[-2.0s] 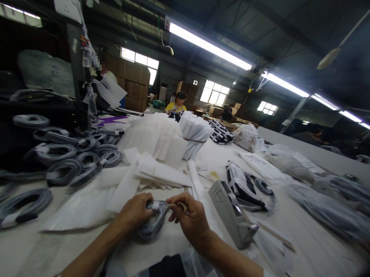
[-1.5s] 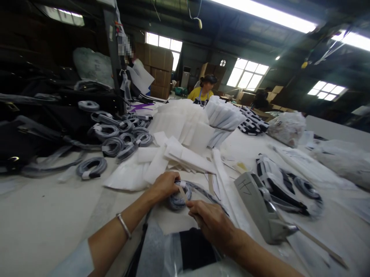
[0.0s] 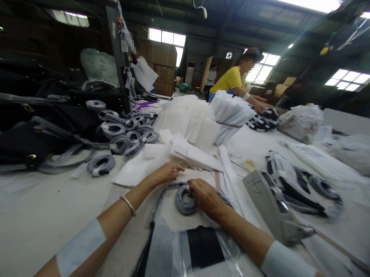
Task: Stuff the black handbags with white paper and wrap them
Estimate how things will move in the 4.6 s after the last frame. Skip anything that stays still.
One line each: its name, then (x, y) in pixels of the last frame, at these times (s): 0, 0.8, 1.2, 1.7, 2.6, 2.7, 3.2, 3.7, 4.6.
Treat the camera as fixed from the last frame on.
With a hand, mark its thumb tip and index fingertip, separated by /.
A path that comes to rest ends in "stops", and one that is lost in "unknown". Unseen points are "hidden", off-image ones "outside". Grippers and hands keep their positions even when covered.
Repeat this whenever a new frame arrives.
black handbag wrapped in white paper: (194, 250) (191, 247) (191, 247) (190, 248) (184, 241) (186, 240) (196, 232) (209, 226) (199, 245)
left hand: (179, 174)/(184, 171) (174, 186)/(176, 187) (181, 193)/(182, 188) (181, 199)/(183, 190) (184, 173)/(180, 184) (188, 176)/(183, 184) (180, 175)/(179, 179) (183, 176)/(179, 182) (182, 186)/(181, 178)
right hand: (191, 189)/(188, 191) (196, 191)/(193, 195) (185, 194)/(183, 197) (191, 193)/(187, 196) (187, 188)/(180, 187) (187, 188)/(180, 187) (183, 187)/(180, 187) (182, 186)/(182, 182) (183, 184)/(184, 184)

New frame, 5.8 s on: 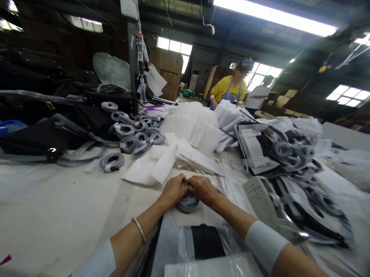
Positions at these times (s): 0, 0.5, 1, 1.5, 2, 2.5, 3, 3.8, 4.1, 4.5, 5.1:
black handbag wrapped in white paper: (202, 249) (207, 257) (207, 259) (204, 254) stops
piece of clear tape: hidden hidden hidden hidden (289, 217) (308, 252) (191, 188) (189, 186) (188, 186) (188, 185) hidden
left hand: (186, 190)/(187, 184) (187, 191)/(187, 186) (186, 190)/(187, 186) (189, 188)/(188, 185) (190, 187)/(187, 184) (189, 188)/(187, 184) (188, 189)/(187, 185) (188, 191)/(187, 184) (188, 190)/(187, 183) (189, 190)/(187, 184) (185, 197)/(187, 175)
right hand: (190, 185)/(188, 186) (197, 195)/(185, 186) (203, 192)/(191, 183) (320, 224)/(314, 224) (298, 223)/(292, 224) (315, 261)/(317, 270) (193, 190)/(197, 174) (191, 192)/(192, 192) (191, 191)/(192, 191) (191, 189)/(192, 186) (189, 188)/(182, 181)

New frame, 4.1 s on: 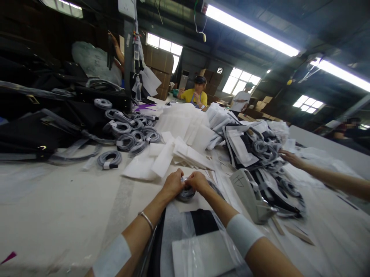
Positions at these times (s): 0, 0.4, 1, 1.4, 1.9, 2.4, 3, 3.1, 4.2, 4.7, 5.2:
coiled grey strap in plastic wrap: (186, 191) (186, 191) (186, 192) (185, 190) (187, 191) (191, 193) (195, 193) stops
left hand: (185, 183)/(183, 176) (185, 183)/(183, 177) (183, 188)/(183, 169) (133, 162)/(132, 154) (90, 168)/(93, 161) (115, 163)/(121, 157) (124, 158)/(124, 157) (132, 156)/(131, 156) (166, 171)/(170, 168) (170, 184)/(173, 180) (170, 184)/(172, 179)
right hand: (187, 184)/(188, 184) (187, 182)/(187, 180) (186, 181)/(178, 175) (185, 181)/(179, 179) (188, 179)/(180, 179) (192, 183)/(181, 179) (194, 182)/(188, 186) (194, 181)/(188, 186) (203, 181)/(200, 179) (218, 161)/(219, 158) unknown

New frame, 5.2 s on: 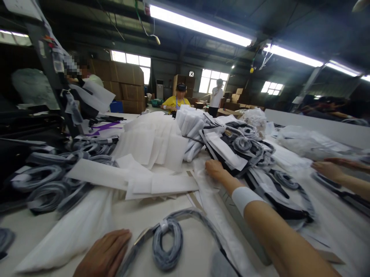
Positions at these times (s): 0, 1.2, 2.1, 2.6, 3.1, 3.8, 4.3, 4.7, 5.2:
left hand: (124, 253)/(131, 238) (153, 251)/(152, 252) (157, 237)/(156, 231) (139, 225)/(158, 205) (172, 272)/(182, 256) outside/(177, 272) outside outside (111, 272)/outside

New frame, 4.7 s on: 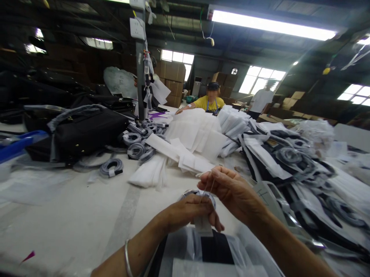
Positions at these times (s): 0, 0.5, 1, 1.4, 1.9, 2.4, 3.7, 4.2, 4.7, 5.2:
black handbag wrapped in white paper: (214, 254) (214, 254) (211, 252) (213, 253) (212, 259) (212, 259) (212, 259) (212, 259) (212, 259) (212, 273)
brown hang tag in clear sleeve: (203, 225) (221, 224) (202, 217) (195, 218) (188, 208) (173, 195) (156, 199) (151, 208) (163, 227) (163, 227)
left hand: (215, 204)/(219, 224) (172, 199)/(173, 204) (179, 200)/(182, 199) (173, 201)/(175, 203) (173, 192)/(171, 198) (174, 186)/(176, 191) (154, 194)/(153, 202) (147, 207)/(148, 210) (139, 220)/(136, 212) outside/(214, 272)
right hand: (213, 172)/(210, 179) (194, 210)/(196, 213) (183, 205)/(181, 205) (180, 209)/(178, 206) (196, 220)/(195, 216) (175, 191)/(177, 198) (175, 194)/(175, 190) (170, 210)/(170, 209) (222, 200)/(216, 198) outside

